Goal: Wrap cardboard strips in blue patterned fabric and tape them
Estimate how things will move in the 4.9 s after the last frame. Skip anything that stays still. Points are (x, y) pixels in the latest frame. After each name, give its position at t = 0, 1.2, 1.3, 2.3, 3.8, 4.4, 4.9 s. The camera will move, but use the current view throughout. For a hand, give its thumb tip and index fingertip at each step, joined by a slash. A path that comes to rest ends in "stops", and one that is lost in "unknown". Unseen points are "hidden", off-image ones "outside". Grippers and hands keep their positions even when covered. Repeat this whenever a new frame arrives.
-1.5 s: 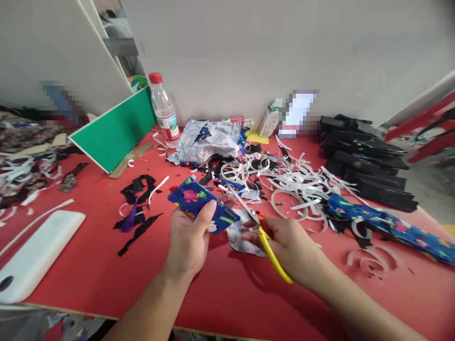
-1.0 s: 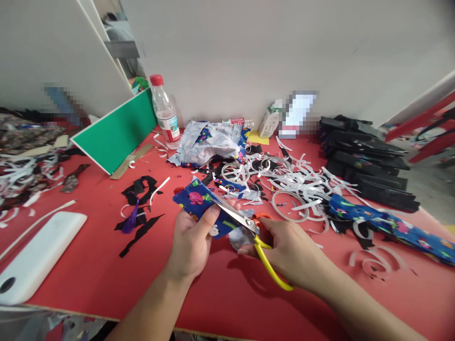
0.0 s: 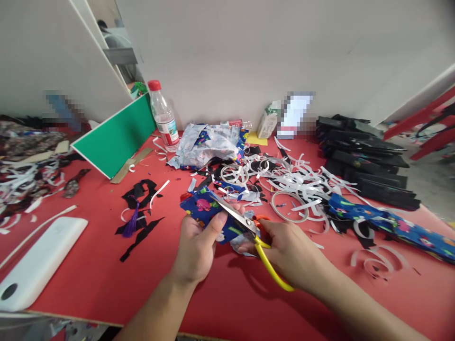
scissors with yellow and red handles: (251, 228) (250, 222) (250, 222) (254, 221) (262, 208) (247, 214) (245, 218)
cardboard piece wrapped in blue patterned fabric: (210, 212) (182, 201) (182, 200) (187, 198) (200, 194) (182, 192) (183, 190)
left hand: (228, 210)/(234, 206) (211, 202)/(205, 202) (212, 202)/(205, 202) (220, 206)/(213, 203) (221, 201)/(208, 197) (211, 200)/(202, 192) (209, 197)/(202, 196)
right hand: (236, 239)/(262, 245) (244, 237)/(269, 238) (246, 235)/(270, 236) (244, 227)/(278, 236) (251, 223)/(257, 210) (246, 235)/(257, 226) (248, 236)/(262, 234)

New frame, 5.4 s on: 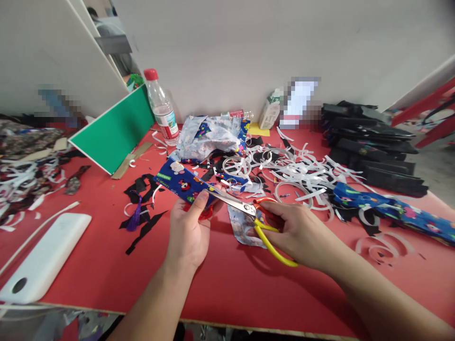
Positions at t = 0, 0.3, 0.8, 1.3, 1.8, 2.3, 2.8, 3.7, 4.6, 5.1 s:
cardboard piece wrapped in blue patterned fabric: (184, 183) (186, 184) (188, 184) (192, 186) (198, 190) (201, 192) (197, 192) (208, 197) (214, 202) (215, 203)
left hand: (211, 189)/(204, 190) (213, 189)/(206, 189) (217, 190)/(211, 189) (221, 192)/(214, 188) (228, 196)/(224, 193) (234, 198)/(229, 197) (216, 189)/(217, 190) (228, 196)/(223, 195) (237, 203)/(236, 200) (238, 205)/(237, 201)
right hand: (255, 227)/(265, 226) (249, 225)/(261, 226) (244, 229)/(266, 231) (250, 225)/(265, 229) (251, 228)/(260, 225) (252, 226)/(263, 226) (248, 228)/(262, 230) (247, 225)/(263, 228) (249, 227)/(263, 225) (254, 224)/(265, 229)

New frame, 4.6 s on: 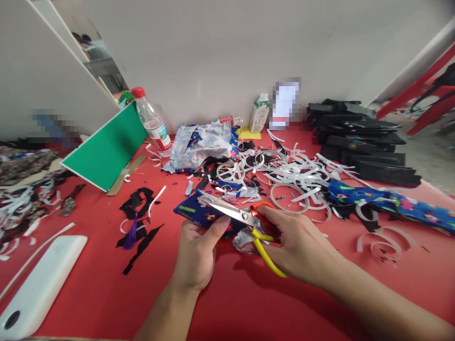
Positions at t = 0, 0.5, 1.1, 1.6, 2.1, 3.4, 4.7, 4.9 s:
scissors with yellow and red handles: (247, 219) (248, 220) (249, 218) (262, 206) (251, 221) (250, 223) stops
cardboard piece wrapped in blue patterned fabric: (207, 214) (208, 214) (201, 212) (211, 217) (193, 236) (193, 240) (194, 245) (193, 244)
left hand: (229, 214)/(229, 210) (231, 215)/(230, 210) (231, 214)/(230, 207) (220, 211)/(232, 211) (209, 227)/(215, 234) (208, 228)/(212, 236) (208, 226)/(209, 229) (208, 225)/(209, 229)
right hand: (246, 236)/(260, 232) (250, 232)/(263, 236) (244, 234)/(259, 223) (248, 226)/(274, 220) (256, 235)/(259, 225) (258, 233)/(257, 226) (259, 232)/(256, 223) (260, 230)/(257, 220)

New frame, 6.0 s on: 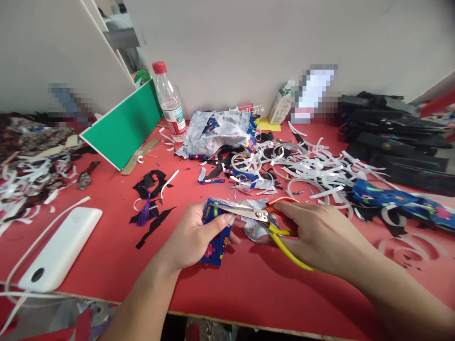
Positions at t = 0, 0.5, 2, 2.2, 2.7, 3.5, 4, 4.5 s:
cardboard piece wrapped in blue patterned fabric: (217, 232) (221, 233) (219, 232) (221, 233) (224, 239) (215, 228) stops
left hand: (234, 212)/(234, 214) (239, 212)/(237, 215) (238, 213)/(238, 218) (234, 211)/(239, 219) (236, 213)/(250, 214) (216, 188)/(227, 206) (230, 204)/(229, 211) (230, 206)/(227, 208)
right hand: (269, 227)/(280, 225) (277, 221)/(283, 223) (266, 219)/(279, 221) (266, 224)/(272, 219) (276, 220)/(279, 220) (256, 222)/(281, 225) (263, 222)/(271, 210) (268, 223)/(273, 212)

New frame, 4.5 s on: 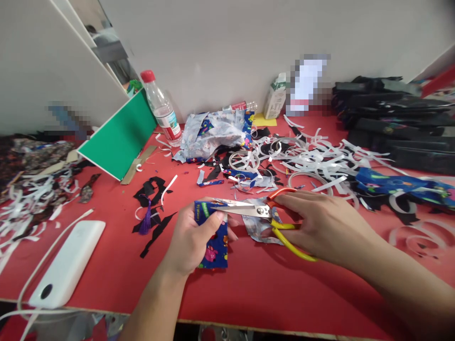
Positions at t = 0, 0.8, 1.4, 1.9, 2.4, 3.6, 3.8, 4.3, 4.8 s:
scissors with yellow and red handles: (263, 212) (272, 194) (285, 188) (292, 184) (302, 179) (265, 201) (311, 194) (300, 186) (309, 173)
cardboard piece wrapped in blue patterned fabric: (213, 235) (218, 210) (234, 204) (236, 199) (242, 204) (196, 190) (223, 197) (234, 198) (262, 204)
left hand: (228, 209)/(226, 211) (196, 178)/(204, 186) (208, 182)/(220, 189) (278, 216)/(266, 197) (269, 208)/(265, 221) (207, 191)/(214, 194) (233, 197)/(243, 200) (258, 196)/(248, 191) (257, 217)/(256, 196)
right hand: (271, 222)/(275, 210) (256, 207)/(283, 212) (264, 223)/(274, 216) (264, 208)/(270, 203) (274, 200)/(274, 205) (265, 216)/(283, 212) (259, 225)/(271, 211) (259, 207)/(270, 203) (275, 186)/(280, 182)

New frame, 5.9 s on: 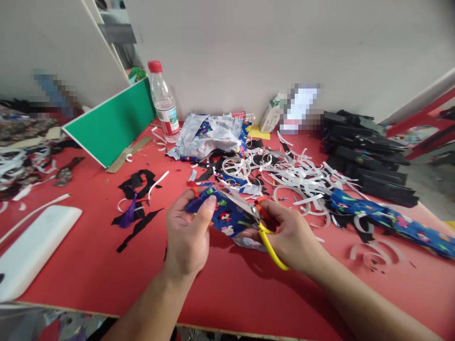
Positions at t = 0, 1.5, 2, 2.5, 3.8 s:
scissors with yellow and red handles: (255, 214) (252, 215) (252, 214) (255, 216) (274, 260)
cardboard piece wrapped in blue patterned fabric: (222, 214) (223, 215) (225, 213) (227, 211) (237, 276)
left hand: (217, 193)/(214, 191) (216, 194)/(213, 187) (220, 196)/(216, 186) (221, 195)/(219, 189) (253, 224)/(247, 226)
right hand: (239, 228)/(266, 226) (243, 223)/(266, 231) (238, 228)/(262, 226) (240, 225)/(270, 235) (237, 272)/(238, 281)

